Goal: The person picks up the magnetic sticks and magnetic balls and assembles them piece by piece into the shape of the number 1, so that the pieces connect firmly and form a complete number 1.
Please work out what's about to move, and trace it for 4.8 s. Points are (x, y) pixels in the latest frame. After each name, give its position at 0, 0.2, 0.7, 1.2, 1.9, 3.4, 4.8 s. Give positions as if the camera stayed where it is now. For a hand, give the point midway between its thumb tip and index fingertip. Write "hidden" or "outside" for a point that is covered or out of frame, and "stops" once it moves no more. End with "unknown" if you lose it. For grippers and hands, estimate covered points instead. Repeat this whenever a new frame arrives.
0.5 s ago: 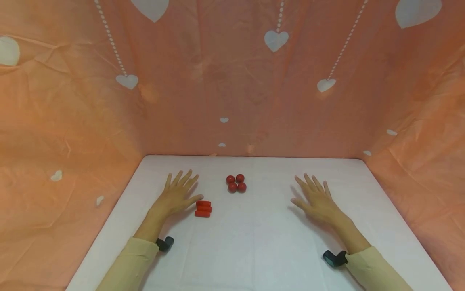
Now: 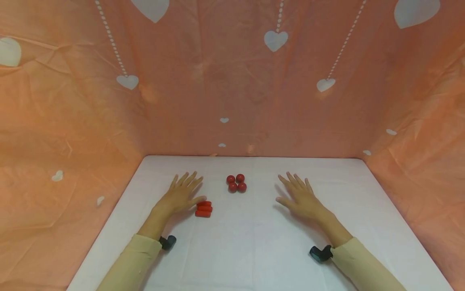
red magnetic stick: (204, 204) (204, 204) (204, 204) (204, 204) (204, 204) (209, 197) (228, 192)
left hand: (200, 189) (201, 190) (203, 195) (202, 200) (199, 204) (205, 200) (225, 195)
right hand: (276, 187) (270, 187) (258, 187) (252, 188) (245, 188) (240, 188) (247, 188)

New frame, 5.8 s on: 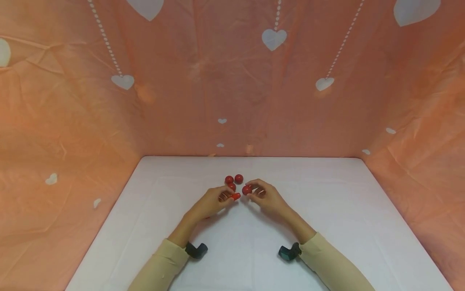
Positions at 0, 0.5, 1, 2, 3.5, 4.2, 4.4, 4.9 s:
red magnetic stick: (235, 197) (236, 197) (237, 199) (243, 200) (247, 202) stops
red magnetic ball: (232, 187) (232, 187) (232, 187) (232, 187) (231, 189) (233, 192) (234, 195) (235, 199)
left hand: (231, 200) (232, 200) (233, 202) (239, 201) (230, 190) (231, 194) (232, 195) (233, 200)

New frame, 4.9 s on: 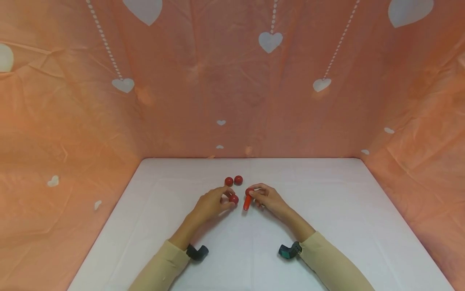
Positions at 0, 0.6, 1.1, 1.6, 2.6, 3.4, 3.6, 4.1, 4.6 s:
red magnetic ball: (234, 200) (235, 206) (236, 210) (238, 214) (242, 214) (242, 213) (241, 212) (240, 210) (238, 208)
left hand: (232, 201) (233, 208) (233, 212) (235, 217) (238, 216) (238, 214) (237, 214) (236, 212) (235, 211)

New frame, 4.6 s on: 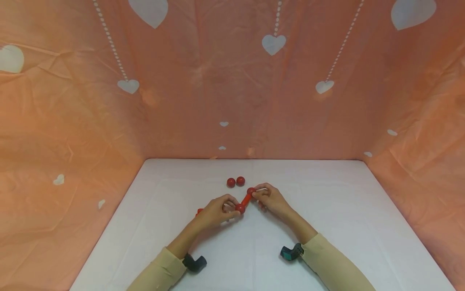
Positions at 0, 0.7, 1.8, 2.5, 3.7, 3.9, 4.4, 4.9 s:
red magnetic ball: (251, 192) (249, 193) (248, 191) (249, 191) (254, 184) stops
red magnetic stick: (246, 200) (244, 200) (243, 200) (244, 200) (252, 190) stops
red magnetic ball: (240, 209) (239, 207) (239, 206) (239, 206) (248, 199) stops
left hand: (237, 211) (234, 209) (234, 208) (234, 207) (215, 201) (211, 202) (205, 207) (204, 209)
right hand: (250, 193) (247, 195) (238, 207) (238, 207) (246, 200) stops

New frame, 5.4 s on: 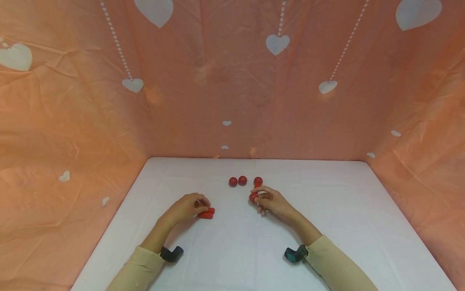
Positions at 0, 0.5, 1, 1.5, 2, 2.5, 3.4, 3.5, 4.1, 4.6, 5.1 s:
red magnetic stick: (209, 210) (209, 211) (210, 209) (212, 204) (219, 202) (227, 202) (237, 202) (239, 203) (246, 205) (249, 207) (251, 208)
left hand: (205, 210) (205, 210) (205, 210) (208, 206) (215, 203) (223, 204) (234, 205) (235, 206) (242, 209) (245, 211) (248, 211)

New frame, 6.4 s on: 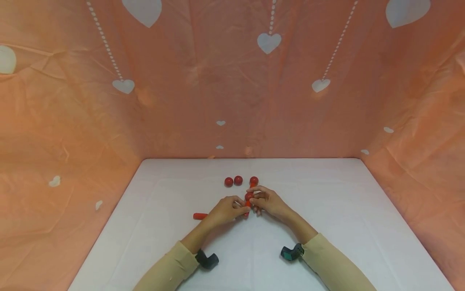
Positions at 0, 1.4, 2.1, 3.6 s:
left hand: (245, 209) (229, 190) (226, 182) (225, 185)

